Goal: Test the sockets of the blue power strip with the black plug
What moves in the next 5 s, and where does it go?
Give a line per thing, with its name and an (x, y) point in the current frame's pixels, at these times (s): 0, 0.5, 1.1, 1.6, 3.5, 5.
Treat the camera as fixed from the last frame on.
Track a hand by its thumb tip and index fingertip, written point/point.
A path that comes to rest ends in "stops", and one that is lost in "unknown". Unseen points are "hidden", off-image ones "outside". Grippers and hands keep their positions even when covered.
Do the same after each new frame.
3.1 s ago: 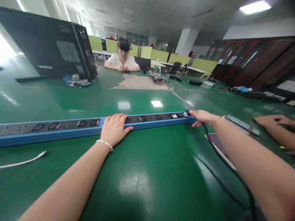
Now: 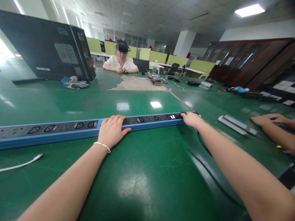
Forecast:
black power plug with cord: (183, 115) (182, 115) (183, 115) (184, 111) (163, 116) (174, 104)
right hand: (181, 114)/(185, 118) (180, 114)/(186, 120) (182, 114)/(185, 120) (186, 109)/(189, 116) (161, 115)/(165, 119) (171, 104)/(176, 112)

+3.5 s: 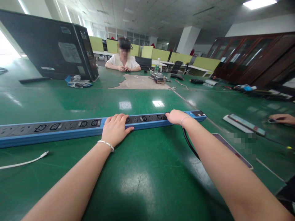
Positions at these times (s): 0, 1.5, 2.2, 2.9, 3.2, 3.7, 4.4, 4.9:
black power plug with cord: (166, 115) (178, 103) (150, 112) (138, 116) (137, 116) (135, 119) stops
right hand: (164, 114)/(168, 118) (175, 102)/(180, 111) (151, 110)/(154, 121) (138, 114)/(142, 120) (135, 114)/(139, 122) (133, 118)/(137, 123) (135, 124)/(131, 118) (136, 124)/(131, 118)

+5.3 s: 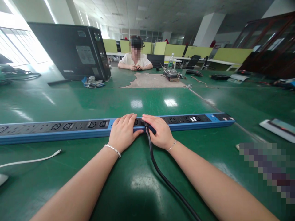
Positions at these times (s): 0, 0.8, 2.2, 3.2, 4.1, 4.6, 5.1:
black power plug with cord: (145, 122) (148, 122) (118, 110) (113, 118) (113, 122) stops
left hand: (142, 129)/(138, 115) (146, 124)/(150, 118) (119, 112)/(121, 106) (115, 122)/(117, 117) (118, 125)/(119, 117) stops
right hand: (148, 128)/(141, 119) (153, 122)/(149, 118) stops

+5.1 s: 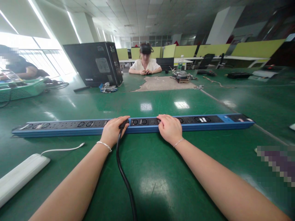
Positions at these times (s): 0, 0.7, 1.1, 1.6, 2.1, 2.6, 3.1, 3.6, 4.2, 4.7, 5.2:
black power plug with cord: (125, 122) (125, 121) (125, 121) (125, 121) (120, 116) (91, 111) (94, 119) (97, 120) stops
left hand: (128, 124)/(129, 117) (129, 123)/(128, 117) (128, 123)/(127, 116) (129, 124)/(128, 117) (124, 119)/(122, 113) (92, 109)/(93, 106) (96, 119)/(97, 115) (98, 122)/(99, 117) (100, 124)/(101, 118) stops

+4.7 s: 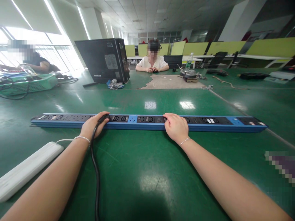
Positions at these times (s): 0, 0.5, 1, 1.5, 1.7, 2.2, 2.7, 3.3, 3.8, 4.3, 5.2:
black power plug with cord: (106, 117) (106, 116) (105, 117) (103, 113) (102, 110) (129, 115) (131, 117) stops

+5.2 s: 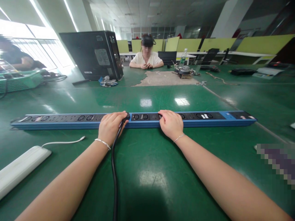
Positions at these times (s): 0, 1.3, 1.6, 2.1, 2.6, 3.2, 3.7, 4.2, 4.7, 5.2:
black power plug with cord: (126, 117) (131, 115) (141, 126) (143, 124) (160, 115) (157, 113) (155, 113) (155, 113) (154, 115) (150, 118)
left hand: (127, 122)/(127, 116) (128, 120)/(130, 115) (138, 130)/(142, 125) (139, 134)/(145, 133) (133, 127)/(135, 117) (130, 127)/(135, 117) (131, 127)/(135, 117) (131, 127)/(135, 116) (131, 127)/(135, 116) (152, 123)/(147, 112)
right hand: (163, 118)/(158, 114) (163, 117)/(158, 112) (146, 129)/(140, 119) (144, 126)/(139, 125) (160, 115)/(159, 112) (157, 113)/(155, 112) (153, 113)/(154, 111) (153, 113)/(155, 115) (152, 114)/(154, 116) (150, 116)/(152, 116)

